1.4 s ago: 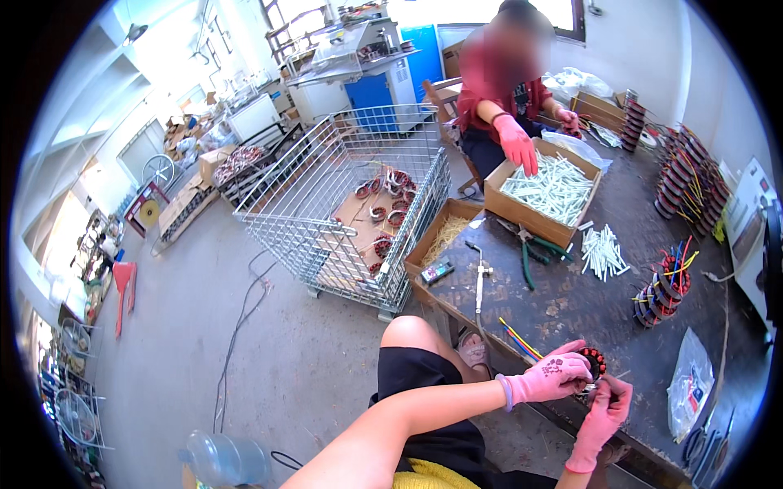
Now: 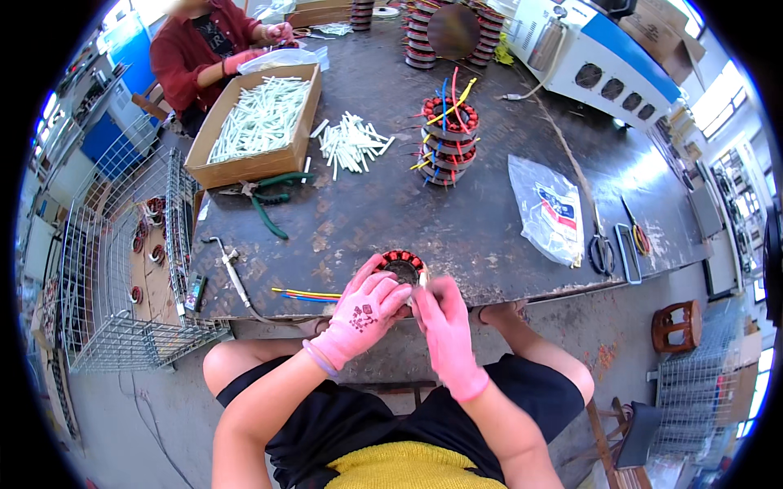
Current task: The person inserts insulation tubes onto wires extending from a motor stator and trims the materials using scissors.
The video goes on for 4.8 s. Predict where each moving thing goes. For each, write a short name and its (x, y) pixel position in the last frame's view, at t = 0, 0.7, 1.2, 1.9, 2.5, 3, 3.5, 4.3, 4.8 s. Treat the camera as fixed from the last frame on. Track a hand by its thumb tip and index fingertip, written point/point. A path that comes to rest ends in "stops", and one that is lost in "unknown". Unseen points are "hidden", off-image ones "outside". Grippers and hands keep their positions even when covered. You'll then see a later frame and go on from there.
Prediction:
motor stator with red coils and colored leads: (400, 274) (391, 277) (377, 279) (383, 279) (396, 278) (384, 280) stops
white cable tie: hidden hidden hidden (563, 262) (564, 273) (541, 297) (435, 327) (434, 340) (426, 334)
left hand: (400, 311)/(406, 292) (384, 305)/(394, 289) (375, 313)/(384, 290) (380, 313)/(391, 290) (391, 313)/(401, 287) (358, 300)/(378, 288) (393, 316)/(379, 292) stops
right hand: (416, 297)/(418, 302) (491, 281)/(496, 261) (556, 275)/(559, 269) (555, 290)/(555, 276) (554, 301)/(556, 287) (561, 308)/(554, 303) (455, 348)/(451, 338) (444, 369)/(442, 360) (434, 360)/(431, 350)

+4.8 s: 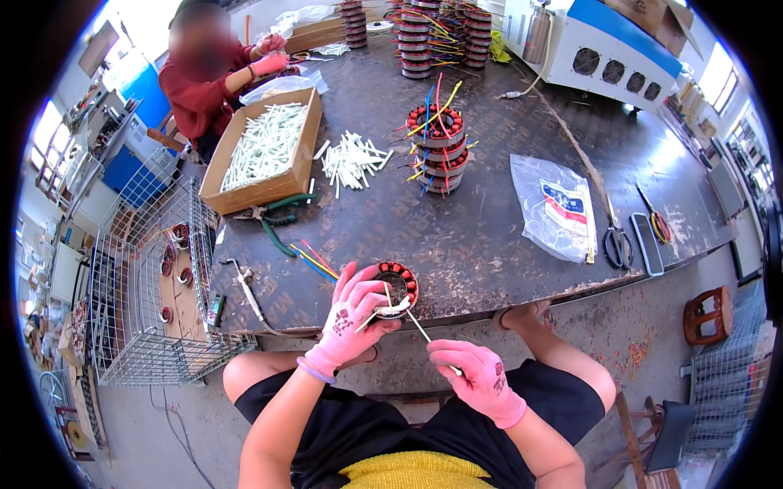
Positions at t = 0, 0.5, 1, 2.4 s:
white cable tie: (429, 340) (402, 307) (403, 307) (411, 310)
left hand: (397, 325)/(387, 303) (396, 322)/(384, 301) (401, 319)/(395, 291) (403, 314)/(406, 297)
right hand: (439, 366)/(434, 356) (415, 335)/(408, 323) (417, 323)/(410, 310) (415, 307)/(418, 308)

